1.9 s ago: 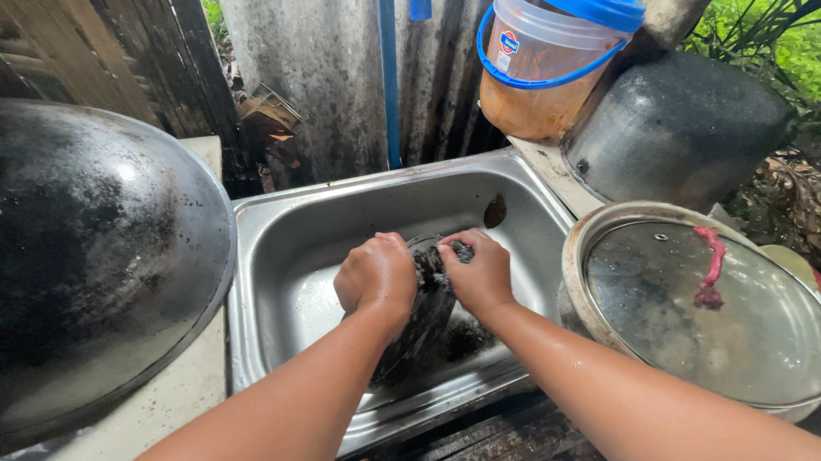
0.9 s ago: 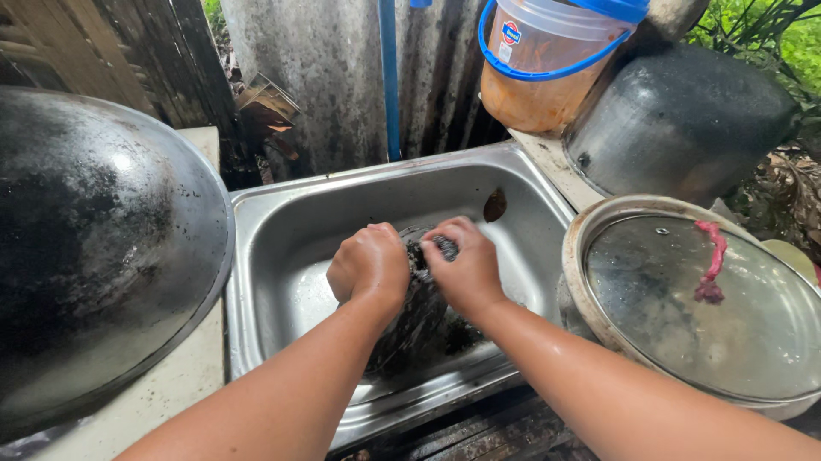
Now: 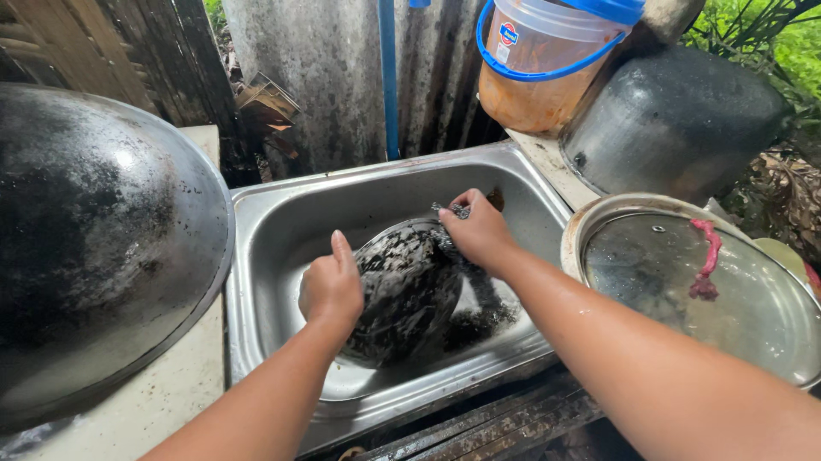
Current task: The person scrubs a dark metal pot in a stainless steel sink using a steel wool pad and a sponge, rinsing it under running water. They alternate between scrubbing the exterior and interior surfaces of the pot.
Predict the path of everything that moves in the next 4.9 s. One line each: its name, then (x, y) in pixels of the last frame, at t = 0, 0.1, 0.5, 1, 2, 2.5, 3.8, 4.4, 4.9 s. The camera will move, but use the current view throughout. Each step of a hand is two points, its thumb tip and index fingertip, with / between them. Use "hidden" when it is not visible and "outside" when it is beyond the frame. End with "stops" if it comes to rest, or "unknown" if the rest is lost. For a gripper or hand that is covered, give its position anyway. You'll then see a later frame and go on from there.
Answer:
soot-blackened metal pot: (399, 295) (397, 301) (408, 314) (416, 315) (416, 316) (415, 309) (415, 303) (422, 300) (416, 295)
steel wool scouring pad: (453, 213) (448, 222) (440, 246) (451, 236) (441, 253) (458, 234) (450, 219) (440, 217) (461, 216)
left hand: (341, 235)/(351, 281) (348, 226)/(357, 266) (368, 221)/(377, 264) (381, 221)/(391, 265) (386, 217)/(392, 259) (377, 219)/(382, 261) (380, 217)/(387, 260) (390, 217)/(394, 259) (385, 226)/(387, 264)
right hand: (444, 210)/(457, 208) (436, 225)/(446, 226) (419, 244)/(421, 241) (438, 232)/(443, 230) (432, 248)/(435, 242) (431, 233)/(433, 229) (422, 225)/(420, 221) (416, 232)/(416, 226) (445, 225)/(451, 221)

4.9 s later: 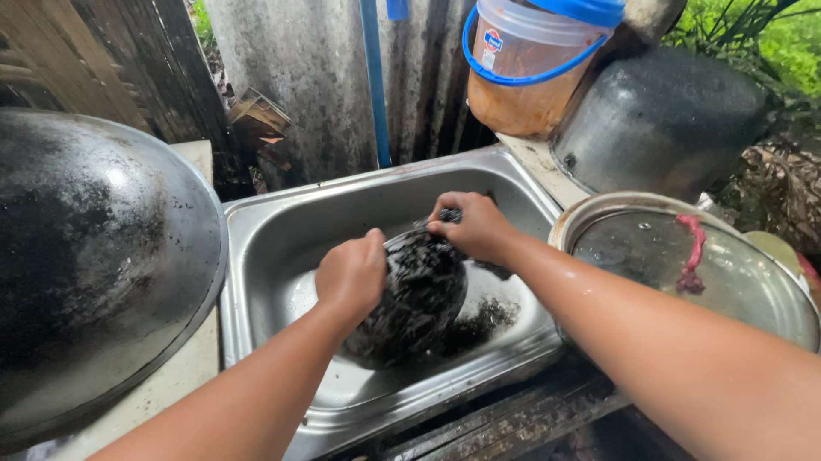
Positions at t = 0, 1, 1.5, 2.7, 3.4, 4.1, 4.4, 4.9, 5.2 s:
soot-blackened metal pot: (407, 297) (394, 322) (397, 318) (383, 314) (399, 311) (394, 321) stops
steel wool scouring pad: (450, 218) (410, 259) (441, 241) (446, 266) (439, 269) (427, 269) (427, 278) (428, 275) (433, 274)
left hand: (374, 230)/(378, 267) (363, 230)/(372, 269) (359, 228)/(368, 267) (369, 257)/(385, 274) (388, 224)/(388, 268) (385, 230)/(387, 270) stops
right hand: (434, 227)/(440, 223) (413, 253)/(410, 243) (424, 241)/(428, 240) (438, 246)/(460, 238) (429, 237)/(440, 226) (419, 243)/(424, 231) stops

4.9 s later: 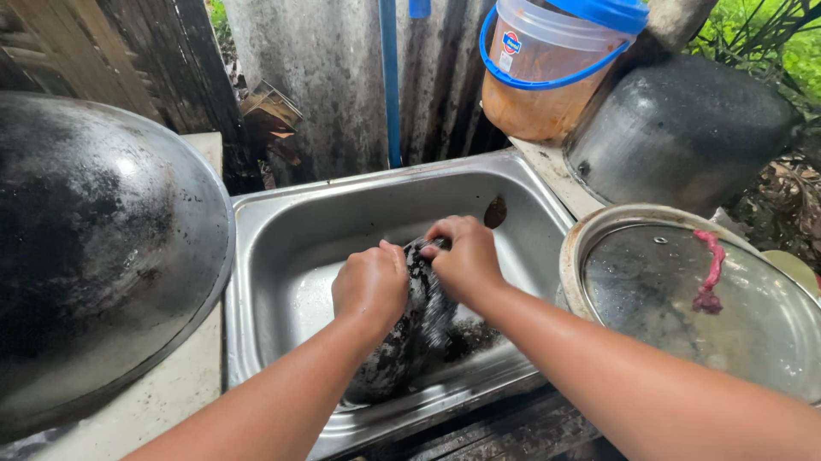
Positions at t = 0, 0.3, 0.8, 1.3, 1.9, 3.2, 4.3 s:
steel wool scouring pad: (435, 284) (440, 283) (428, 293) (444, 276) (450, 286) (424, 250) (435, 291)

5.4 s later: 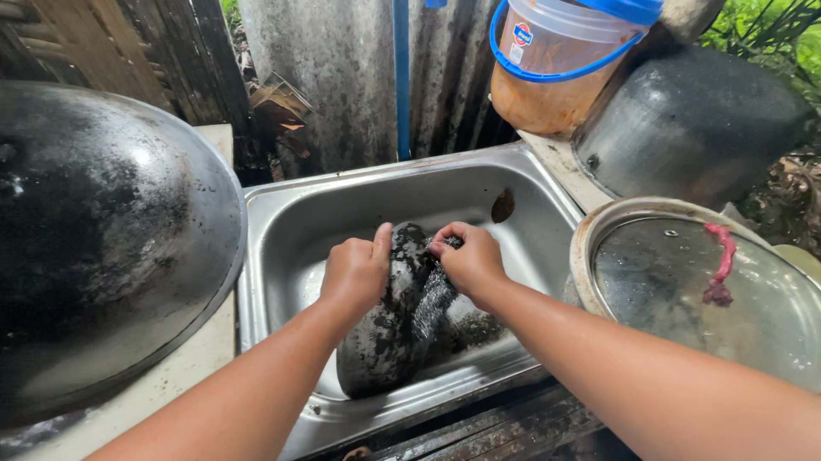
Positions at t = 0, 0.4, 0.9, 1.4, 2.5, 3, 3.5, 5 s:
soot-blackened metal pot: (391, 311) (376, 306) (363, 300) (368, 301) (375, 300) (416, 297) (411, 311) (429, 324)
steel wool scouring pad: (437, 282) (414, 281) (405, 290) (406, 265) (439, 256) (476, 268) (446, 270) (451, 262)
left hand: (389, 226)/(381, 273) (363, 226)/(355, 268) (341, 224)/(336, 263) (347, 224)/(341, 264) (361, 219)/(368, 242) (413, 214)/(388, 264) (392, 212)/(388, 253) (433, 218)/(416, 270)
right hand: (427, 251)/(432, 252) (415, 242)/(423, 244) (418, 250)/(424, 253) (423, 229)/(430, 224) (451, 209)/(452, 215) (467, 228)/(477, 219) (449, 235)/(456, 228) (442, 226)/(449, 219)

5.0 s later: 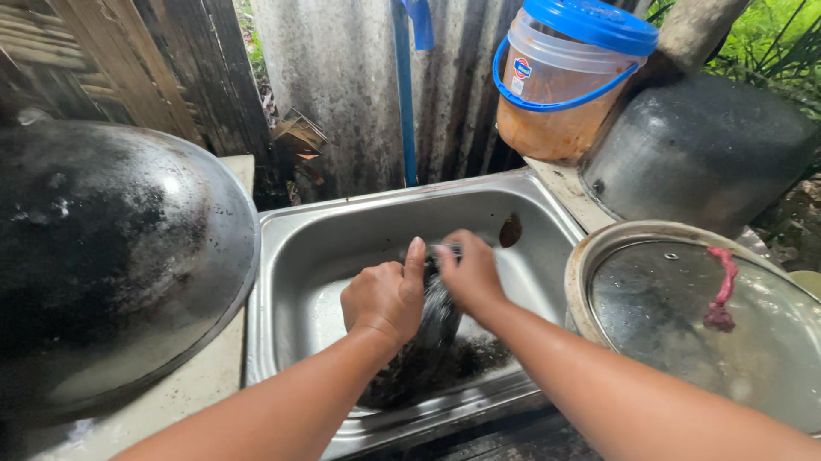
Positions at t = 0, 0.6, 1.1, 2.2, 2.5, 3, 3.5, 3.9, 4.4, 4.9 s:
steel wool scouring pad: (440, 284) (425, 255) (443, 273) (432, 265) (437, 271) (427, 281) (440, 279) (424, 284) (423, 280) (430, 273)
left hand: (416, 243)/(406, 292) (421, 248)/(407, 299) (417, 254)/(410, 306) (408, 255)/(410, 295) (404, 253)/(410, 294) (374, 248)/(384, 292) (386, 249)/(392, 292) (394, 247)/(395, 294) (387, 247)/(395, 293) (396, 241)/(404, 291)
right hand: (431, 251)/(438, 244) (426, 253)/(433, 248) (455, 232)/(471, 235) (447, 245)/(461, 252) (424, 267)/(436, 258) (411, 275)/(416, 270) (422, 274)/(430, 272) (415, 271)/(419, 267) (412, 277)/(417, 271) (421, 273)/(425, 267)

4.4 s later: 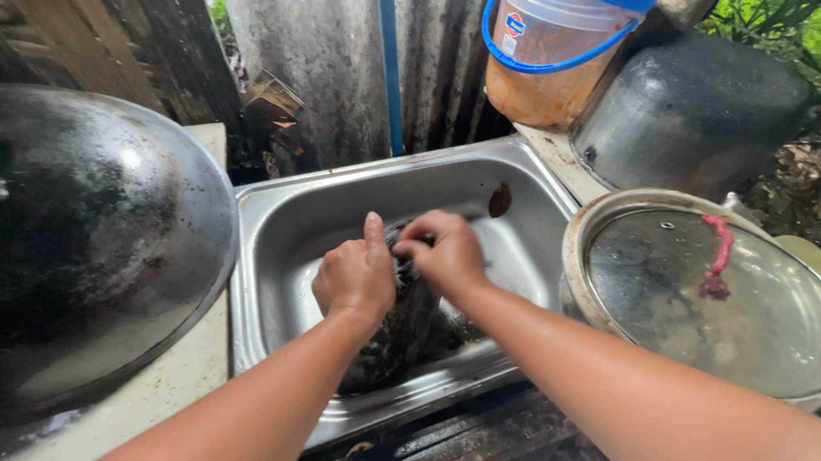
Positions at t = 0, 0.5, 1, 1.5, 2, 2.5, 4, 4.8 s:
steel wool scouring pad: (412, 254) (418, 247) (432, 243) (425, 242) (419, 248) (428, 236) stops
left hand: (372, 219)/(382, 268) (383, 214)/(391, 266) (385, 210)/(392, 266) (386, 206)/(394, 262) (395, 206)/(398, 263) (395, 197)/(391, 256) (399, 198)/(396, 259) (386, 204)/(394, 259)
right hand: (400, 251)/(405, 245) (409, 247)/(414, 240) (414, 244)/(421, 243) (411, 240)/(417, 241) (411, 243)/(415, 239) (408, 243)/(415, 241) (414, 237)/(420, 233) (416, 234)/(423, 232)

